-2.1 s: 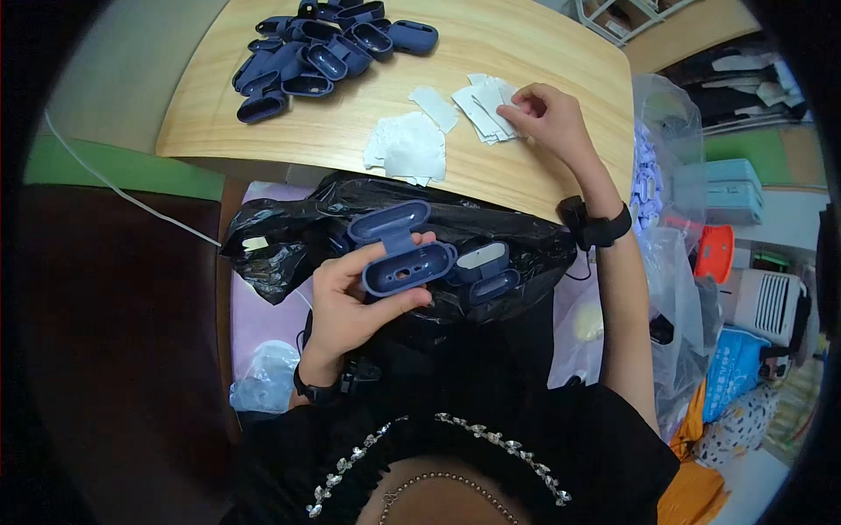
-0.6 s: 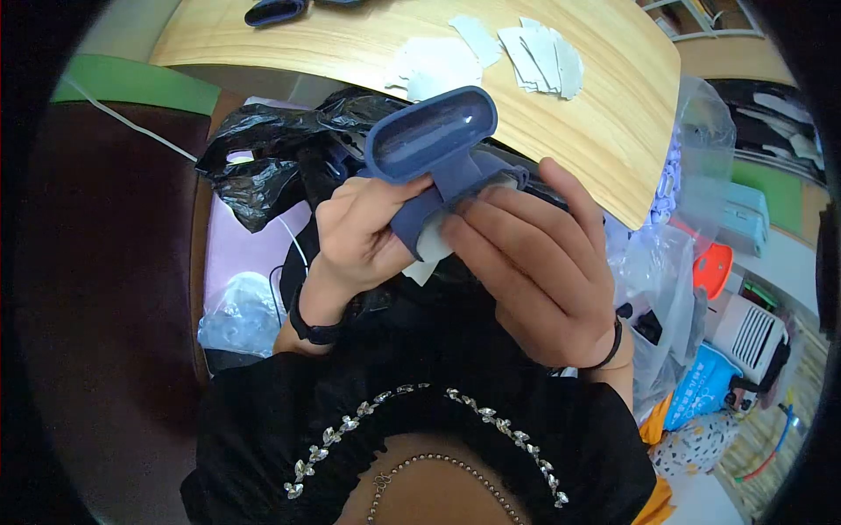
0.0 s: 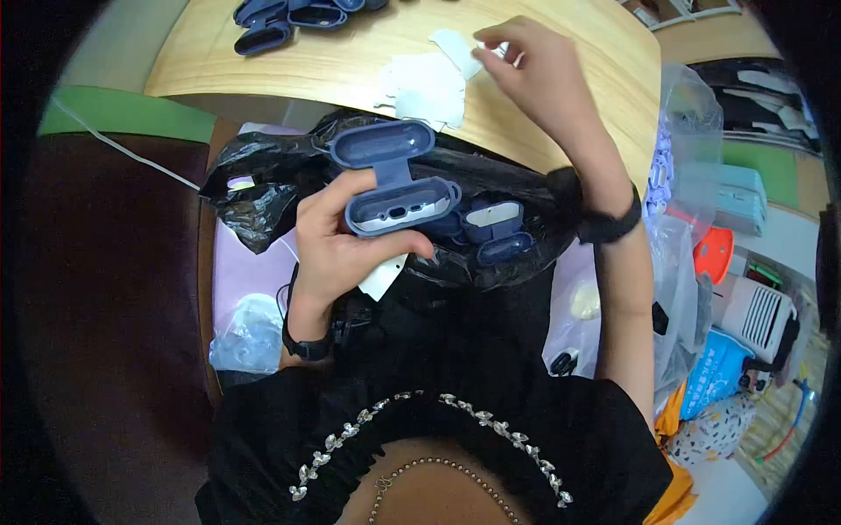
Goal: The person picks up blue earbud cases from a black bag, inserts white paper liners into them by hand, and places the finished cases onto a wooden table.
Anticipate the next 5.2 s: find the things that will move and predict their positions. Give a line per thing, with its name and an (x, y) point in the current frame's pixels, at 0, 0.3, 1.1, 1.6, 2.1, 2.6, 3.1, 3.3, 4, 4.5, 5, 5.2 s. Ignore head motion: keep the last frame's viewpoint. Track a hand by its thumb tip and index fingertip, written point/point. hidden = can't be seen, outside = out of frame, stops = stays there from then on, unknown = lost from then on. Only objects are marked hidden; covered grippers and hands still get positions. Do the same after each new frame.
blue earbud case: (397, 190) (387, 192) (396, 273) (404, 273) (408, 248) (410, 241) hidden hidden hidden hidden hidden hidden
blue earbud case: (318, 14) (318, 14) (318, 14) (318, 14) (318, 14) (318, 14) (318, 14) (318, 14) (289, 19) (319, 31) (412, 193) (428, 182)
white paper liner: (455, 50) (442, 41) (428, 254) (420, 285) (419, 255) (423, 242) hidden hidden hidden hidden hidden hidden
white paper liner: (382, 276) (372, 277) (333, 287) (345, 286) (353, 268) (366, 265) (425, 177) (443, 166) (545, 167) (553, 139) (518, 205) (487, 205)
left hand: (431, 246)/(399, 173) (417, 238)/(400, 178) (344, 249)/(443, 248) (346, 235)/(441, 248) (346, 206)/(449, 228) (378, 205)/(437, 211) (405, 94)/(388, 81) (428, 98)/(408, 74) (312, 33)/(288, 27) (305, 56)/(289, 14) (362, 160)/(480, 150) (383, 158)/(484, 152)
right hand: (482, 53)/(484, 41) (444, 51)/(461, 45) (464, 290)/(434, 273) (452, 300)/(428, 288) (461, 261)/(424, 264) (480, 277)/(423, 273) (425, 204)/(428, 178) (455, 175)/(450, 162) (563, 171)/(562, 158) (565, 154)/(567, 141) (548, 241)/(544, 226) (516, 257)/(496, 232)

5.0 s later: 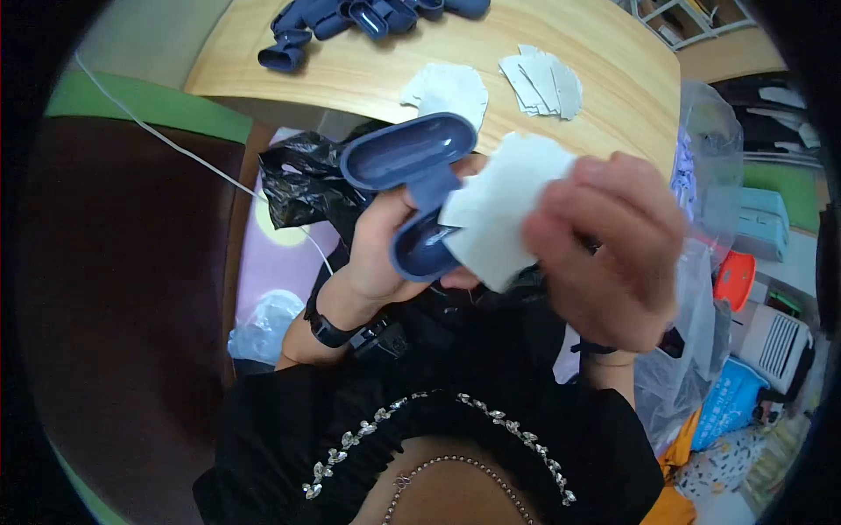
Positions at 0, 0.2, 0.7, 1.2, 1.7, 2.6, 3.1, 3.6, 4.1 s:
blue earbud case: (420, 197) (435, 190) (432, 181) (392, 183) (397, 208) (432, 175) (450, 181) (447, 185) (448, 220)
white paper liner: (506, 207) (487, 211) (443, 222) (416, 204) (397, 184) hidden hidden hidden hidden
white paper liner: hidden hidden hidden (431, 109) (434, 106) (433, 196) (447, 198) (449, 197) hidden
left hand: (377, 167)/(482, 161) (398, 166)/(488, 163) (407, 146)/(479, 154) (360, 165)/(432, 171) (384, 213)/(382, 160) (420, 211)/(424, 155) (441, 217)/(437, 164) (435, 216)/(432, 166) (393, 215)/(390, 185)
right hand: (534, 241)/(528, 226) (513, 260)/(493, 235) (474, 260)/(454, 230) (451, 227)/(434, 207) (445, 124)/(444, 112) (454, 234)/(440, 200) (452, 229)/(450, 195) (468, 228)/(445, 204) (480, 265)/(464, 232)

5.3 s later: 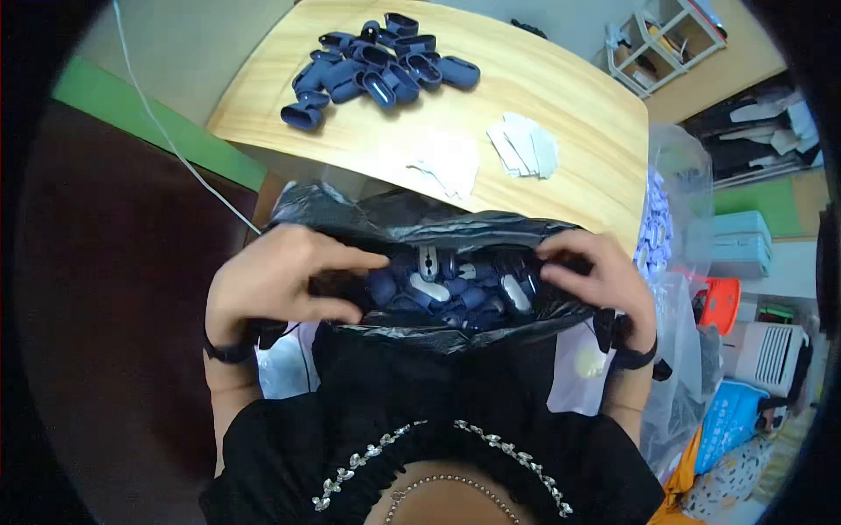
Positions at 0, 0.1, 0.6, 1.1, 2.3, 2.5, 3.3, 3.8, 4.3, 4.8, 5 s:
blue earbud case: (346, 84) (346, 84) (355, 76) (385, 100) (433, 195) (419, 197) (364, 222) (381, 225) (411, 240) (422, 237) (423, 238)
white paper liner: (543, 151) (543, 151) (540, 156) (546, 154) (442, 221) (427, 228) hidden hidden hidden hidden hidden
white paper liner: hidden hidden hidden hidden hidden hidden (441, 165) (451, 159) (440, 251) (434, 243) (428, 248)
left hand: (349, 325)/(378, 264) (400, 193)/(372, 192) (408, 97)/(371, 90) (341, 71)/(410, 70) (375, 180)/(435, 171) (364, 184)/(415, 177) (310, 204)/(362, 211) (347, 190)/(394, 211) (417, 202)/(453, 219) (416, 201)/(443, 218) (412, 197)/(443, 218)
right hand: (551, 269)/(547, 243) (555, 184)/(558, 176) (534, 166)/(548, 161) (554, 161)/(557, 158) (442, 261)/(439, 225) (426, 267)/(416, 230) (439, 181)/(449, 167) (454, 163)/(459, 165) (453, 281)/(443, 266) (448, 285)/(424, 262) (453, 283)/(420, 264)

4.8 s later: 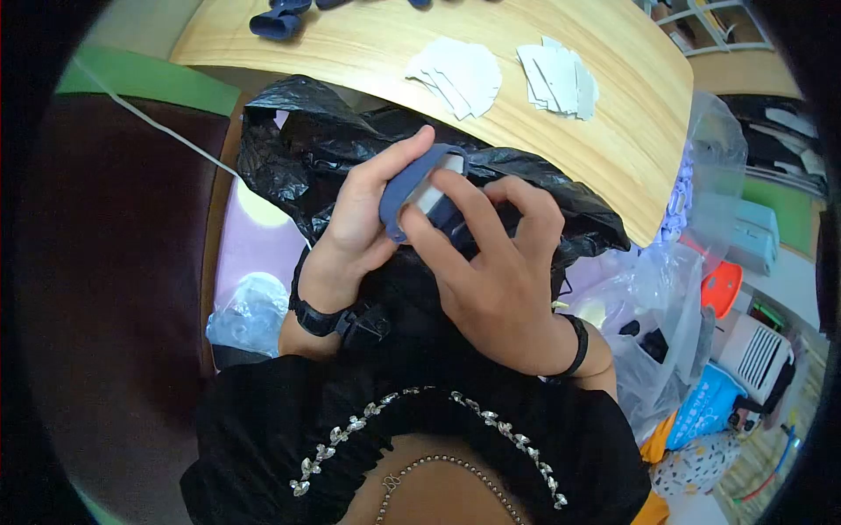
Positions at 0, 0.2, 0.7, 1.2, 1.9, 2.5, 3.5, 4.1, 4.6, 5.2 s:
blue earbud case: (279, 21) (279, 21) (287, 12) (254, 29) (471, 140) (458, 132) (376, 123) (394, 96) (461, 161) (425, 230)
white paper liner: hidden hidden hidden (576, 87) (491, 202) (470, 178) (393, 145) (419, 117) hidden hidden
white paper liner: hidden hidden hidden hidden hidden hidden (463, 80) (520, 60) (537, 254) (431, 258)
left hand: (413, 125)/(450, 152) (407, 119)/(450, 151) (300, 14)/(253, 7) outside/(297, 2) (396, 99)/(500, 121) (392, 98)/(482, 118) (310, 89)/(409, 94) (406, 130)/(409, 89) (368, 114)/(449, 140) (442, 164)/(475, 193)
right hand: (451, 244)/(419, 215) (456, 242)/(413, 217) (515, 207)/(518, 192) (584, 95)/(594, 91) (492, 249)/(487, 222) (470, 232)/(450, 190) (461, 89)/(473, 70) (528, 60)/(533, 57) (557, 269)/(571, 253) (474, 277)/(445, 254)

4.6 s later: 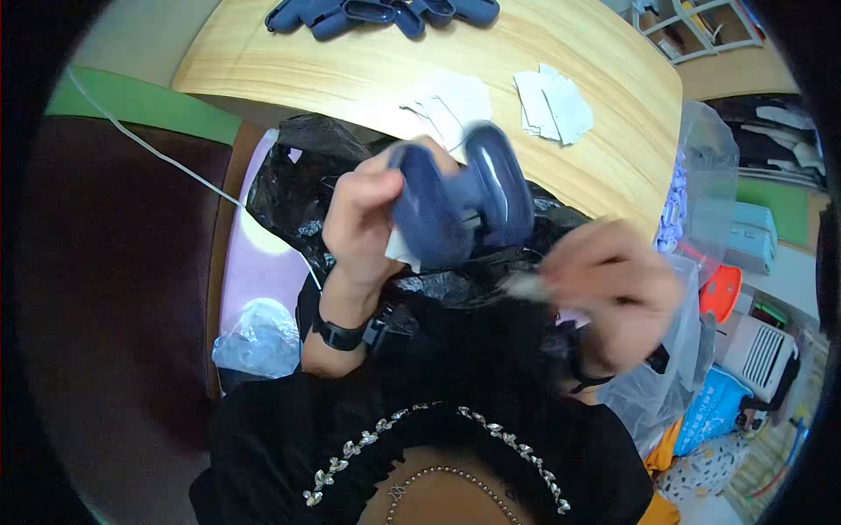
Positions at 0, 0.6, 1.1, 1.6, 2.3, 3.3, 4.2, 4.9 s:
blue earbud case: (457, 199) (425, 266) (426, 259) (425, 258) (420, 252) (434, 247) hidden hidden
blue earbud case: hidden hidden hidden hidden hidden hidden (317, 4) outside
white paper liner: (528, 285) (431, 291) (423, 281) (429, 269) (432, 255) hidden hidden hidden
white paper liner: hidden hidden hidden hidden hidden hidden (529, 226) (573, 227)
left hand: (370, 160)/(445, 182) (440, 203)/(471, 229) (450, 190)/(473, 229) (446, 194)/(468, 243) (434, 190)/(457, 238) (406, 265)/(370, 142) (337, 26)/outside outside
right hand: (547, 297)/(559, 283) (471, 307)/(444, 287) (468, 298)/(443, 281) (479, 292)/(437, 281) (464, 293)/(422, 279) (460, 273)/(449, 257) (540, 198)/(509, 189) (589, 218)/(583, 214)

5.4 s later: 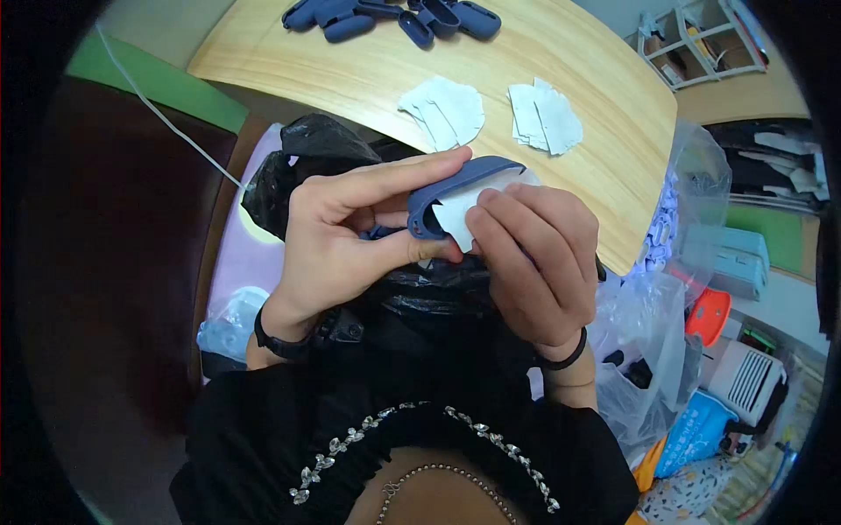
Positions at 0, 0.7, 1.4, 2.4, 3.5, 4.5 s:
blue earbud case: (453, 194) (441, 190) (431, 194) (373, 202) (432, 226) (390, 215)
white paper liner: (470, 210) (436, 215) (433, 205) (398, 211) hidden (406, 230)
white paper liner: hidden hidden hidden (550, 108) (421, 270) (410, 244)
left hand: (450, 258)/(457, 159) (427, 256)/(436, 168) (417, 250)/(419, 172) (362, 143)/(434, 168) (457, 195)/(476, 215) (397, 180)/(439, 211)
right hand: (468, 248)/(473, 220) (439, 247)/(435, 217) (454, 244)/(419, 220) (548, 121)/(559, 119) (453, 297)/(433, 269) (428, 276)/(400, 258)

